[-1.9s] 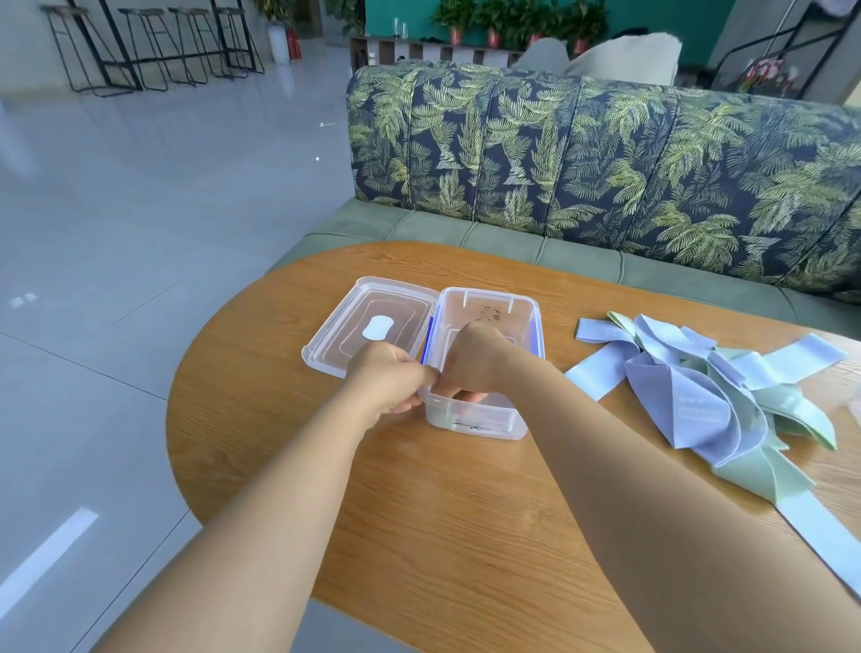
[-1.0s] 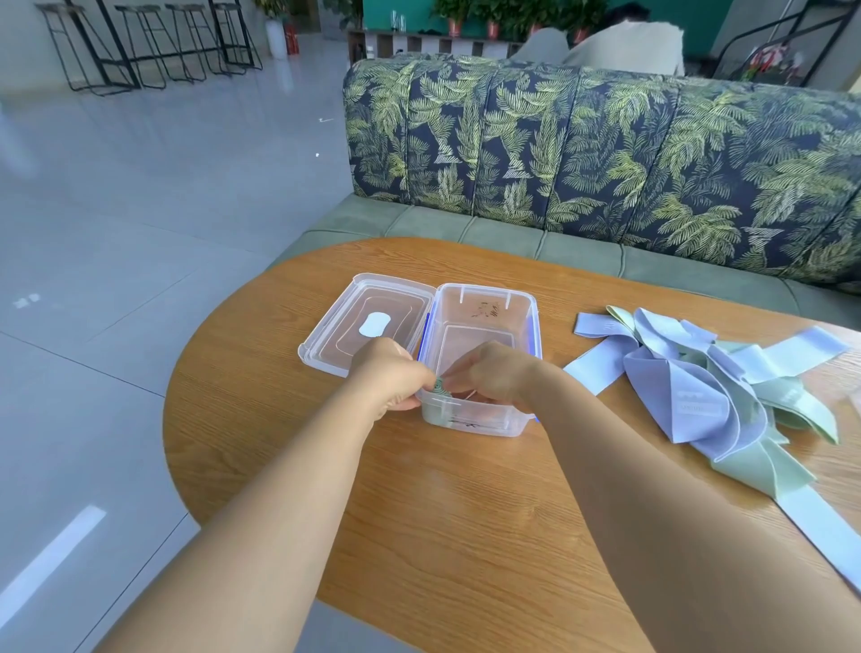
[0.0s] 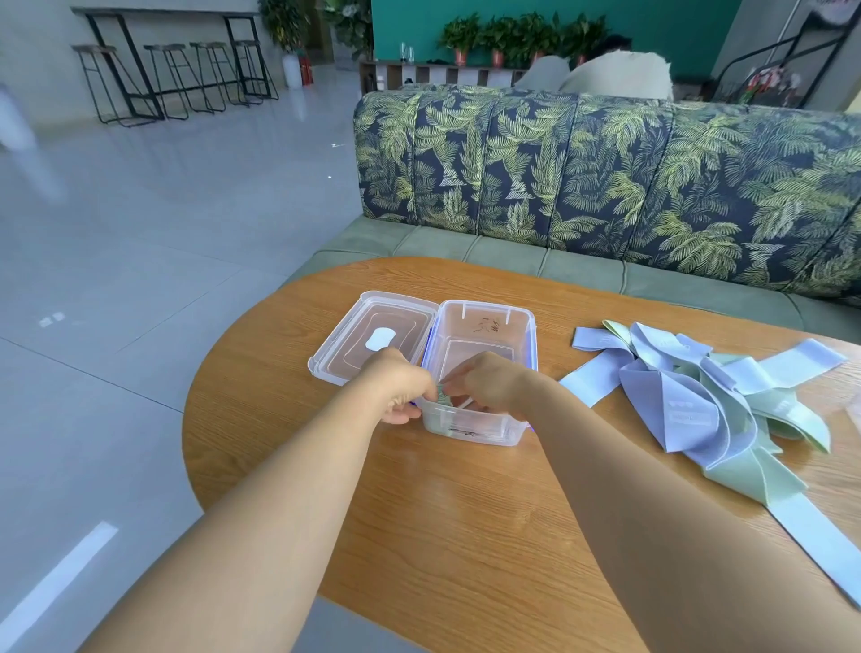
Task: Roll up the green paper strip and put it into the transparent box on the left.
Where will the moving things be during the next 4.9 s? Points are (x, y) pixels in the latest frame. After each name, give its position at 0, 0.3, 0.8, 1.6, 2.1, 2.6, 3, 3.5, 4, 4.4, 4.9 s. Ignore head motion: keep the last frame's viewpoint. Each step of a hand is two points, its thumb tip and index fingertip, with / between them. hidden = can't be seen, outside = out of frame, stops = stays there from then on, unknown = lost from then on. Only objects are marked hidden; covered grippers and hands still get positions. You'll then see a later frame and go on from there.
green paper strip: (751, 466) (751, 466) (751, 466) (751, 466) (751, 466) (751, 466) (751, 466) (757, 429) outside outside (785, 475)
light blue paper strip: (673, 407) (673, 407) (673, 407) (673, 407) (673, 407) (673, 407) (696, 406) (670, 380) (691, 382) (677, 395) (677, 395)
left hand: (431, 397)/(418, 379) (433, 385)/(417, 371) (429, 400)/(422, 380) (429, 380)/(415, 368) (437, 332)/(428, 339) (625, 400)/(627, 387) (723, 459)/(726, 418) (626, 383)/(624, 374) (650, 407)/(658, 376) (771, 351)/(850, 420) (795, 372)/(838, 387)
right hand: (447, 389)/(442, 392) (442, 387)/(444, 395) (438, 394)/(436, 393) (442, 382)/(449, 400) (484, 329)/(487, 358) (814, 419)/(799, 435) (776, 485)/(810, 509) (782, 446)/(802, 459) outside outside outside/(835, 519)

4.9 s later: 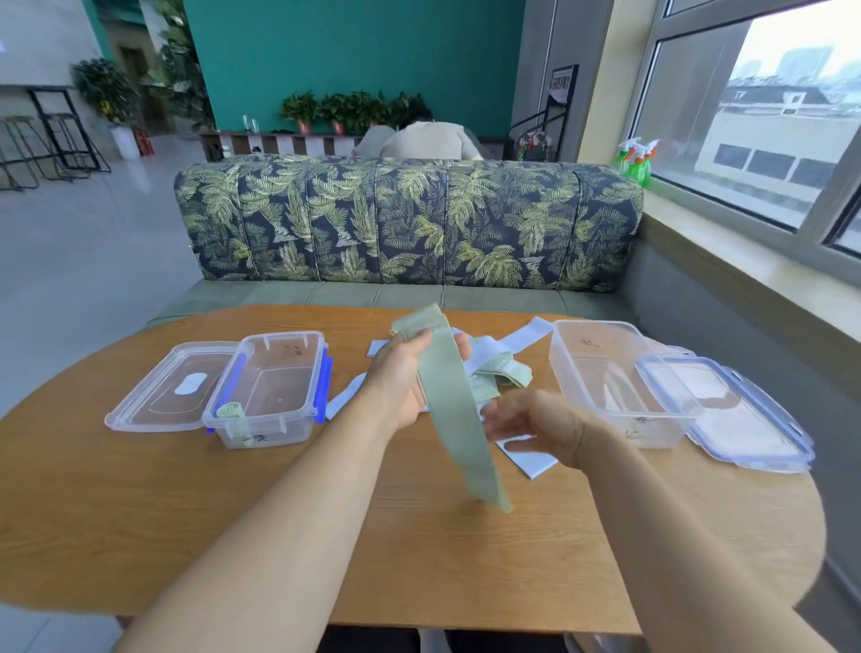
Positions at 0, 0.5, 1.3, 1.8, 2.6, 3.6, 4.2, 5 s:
green paper strip: (451, 400) (458, 313) (468, 428) (468, 464) (469, 459) (469, 459) (471, 464) (471, 469)
left hand: (431, 331)/(458, 336) (456, 306)/(481, 312) (424, 471)/(450, 472) (447, 432)/(459, 407) (471, 511)/(461, 475) (466, 462)/(476, 451) (471, 427)/(479, 411) (446, 465)/(458, 448)
right hand: (491, 417)/(480, 419) (485, 333)/(456, 369) (506, 413)/(503, 418) (493, 414)/(486, 411) (496, 466)/(486, 464) (481, 546)/(473, 550) (486, 549)/(479, 552) (479, 573)/(476, 564)

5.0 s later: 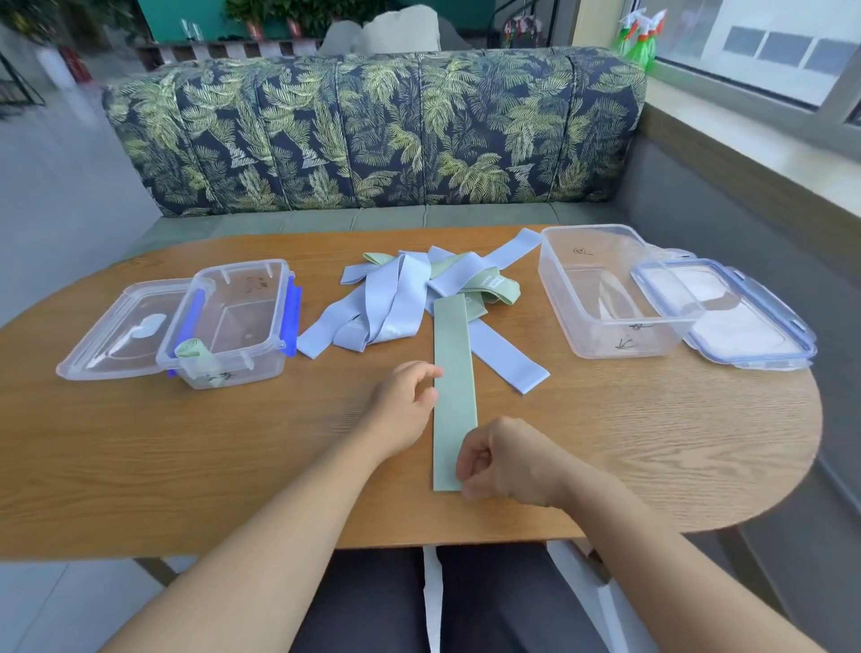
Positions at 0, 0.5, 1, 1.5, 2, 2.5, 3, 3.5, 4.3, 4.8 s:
left hand: (430, 389)/(441, 371) (449, 452)/(458, 446) (459, 486)/(459, 483) (455, 486)/(459, 486) (457, 487)/(458, 487) (456, 474)/(447, 473) (455, 479)/(458, 483) (460, 484)/(458, 490) (460, 485)/(455, 489) (460, 472)/(460, 474)
right hand: (465, 491)/(462, 483) (472, 489)/(467, 491) (466, 490)/(465, 480) (468, 487)/(468, 494) (473, 482)/(473, 490) (475, 488)/(487, 486) (478, 491)/(492, 482) (475, 489)/(493, 483) (481, 480)/(475, 482) (477, 472)/(474, 480)

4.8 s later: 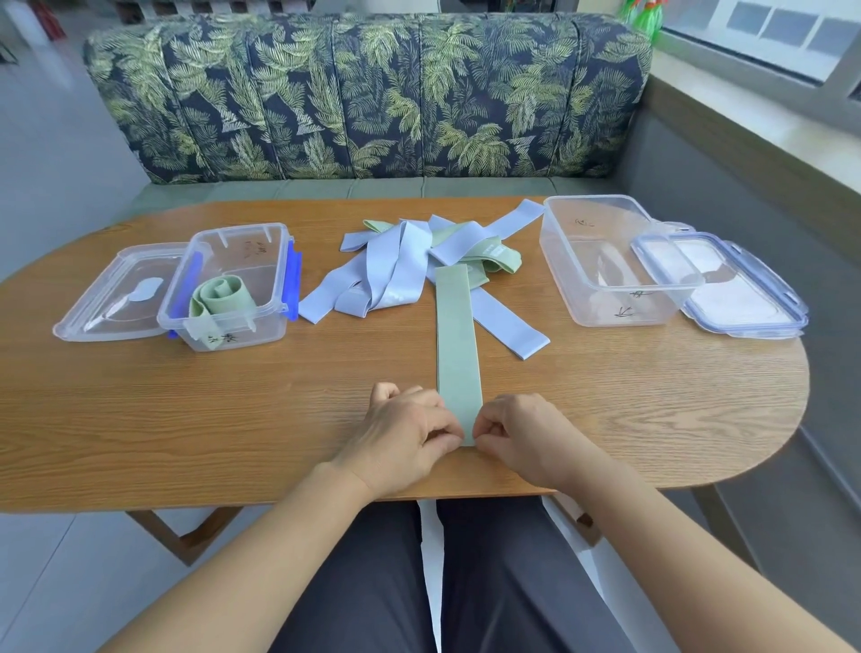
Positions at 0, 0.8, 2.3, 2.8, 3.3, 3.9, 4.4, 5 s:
green paper strip: (459, 351) (457, 350) (457, 344) (456, 344) (454, 341) (453, 337) stops
left hand: (463, 431)/(463, 434) (463, 414)/(453, 424) (445, 403)/(450, 407) (444, 398)/(446, 411) (446, 391)/(446, 403) (448, 378)/(459, 386) (431, 370)/(457, 366) (450, 399)/(446, 398)
right hand: (480, 432)/(476, 439) (482, 437)/(492, 434) (484, 412)/(493, 424) (484, 408)/(496, 426) (482, 396)/(496, 416) (472, 407)/(457, 408) (466, 391)/(453, 396) (469, 385)/(464, 385)

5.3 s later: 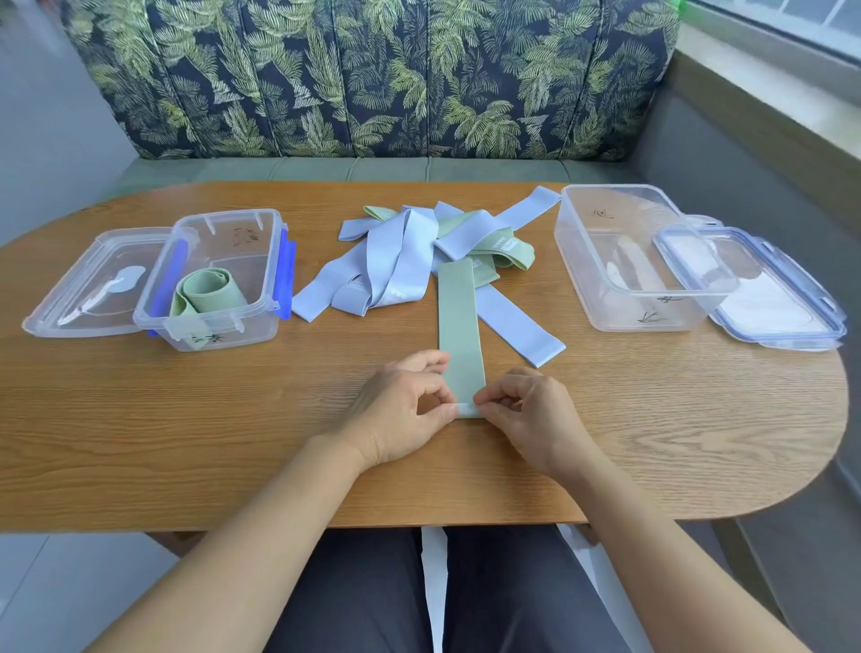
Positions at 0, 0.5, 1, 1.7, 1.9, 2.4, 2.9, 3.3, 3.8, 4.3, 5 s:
green paper strip: (461, 338) (462, 336) (460, 337) (463, 362) (463, 363) (463, 361) (462, 355) (460, 352) (459, 353) (462, 355) (461, 347)
left hand: (456, 410)/(454, 408) (456, 397)/(461, 392) (452, 388)/(457, 393) (453, 404)/(447, 411) (453, 402)/(439, 409) (456, 399)/(442, 400) (465, 402)/(469, 405) (459, 389)/(459, 400) (445, 404)/(439, 406) (445, 381)/(440, 387) (460, 379)/(461, 388)
right hand: (480, 405)/(473, 402) (488, 394)/(479, 393) (487, 395)/(484, 401) (488, 416)/(493, 431) (490, 413)/(493, 431) (489, 411)/(495, 437) (493, 396)/(497, 425) (478, 398)/(484, 414) (476, 399)/(489, 420) (477, 388)/(501, 418) (483, 387)/(479, 391)

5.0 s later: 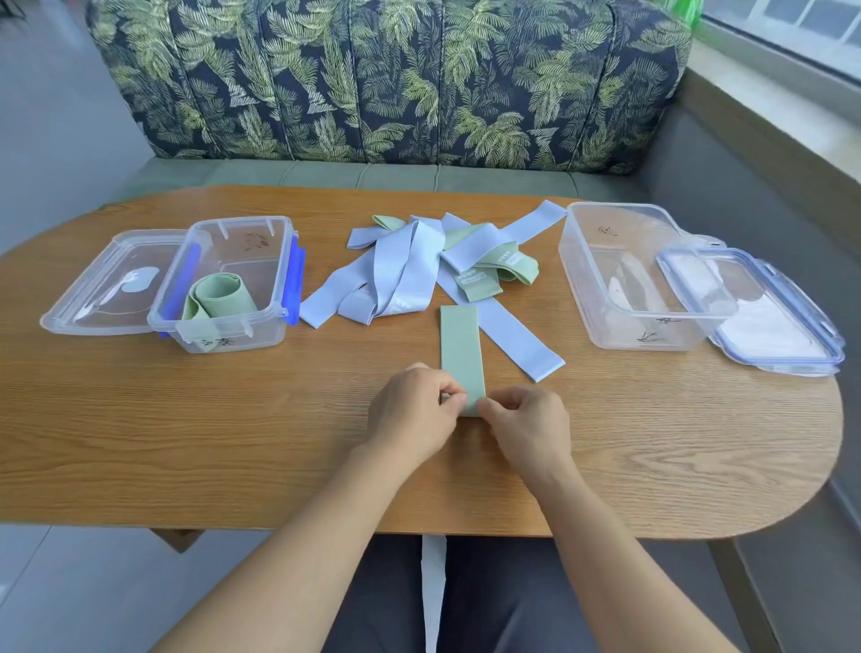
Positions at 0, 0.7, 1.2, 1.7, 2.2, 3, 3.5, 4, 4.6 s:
green paper strip: (463, 359) (462, 352) (461, 346) (462, 348) (468, 403) (468, 392) (468, 387) (466, 383) (467, 375)
left hand: (460, 391)/(461, 399) (455, 376)/(455, 372) (453, 360)/(442, 354) (443, 366)/(438, 366) (447, 422)/(443, 419) (470, 404)/(467, 409) (468, 386)/(456, 399) (455, 399)/(441, 380) (458, 368)/(445, 374)
right hand: (482, 399)/(479, 404) (484, 370)/(490, 397) (477, 371)/(483, 384) (476, 365)/(484, 388) (483, 419)/(495, 446) (493, 392)/(500, 429) (479, 403)/(485, 405) (476, 388)/(490, 396) (484, 383)/(488, 387)

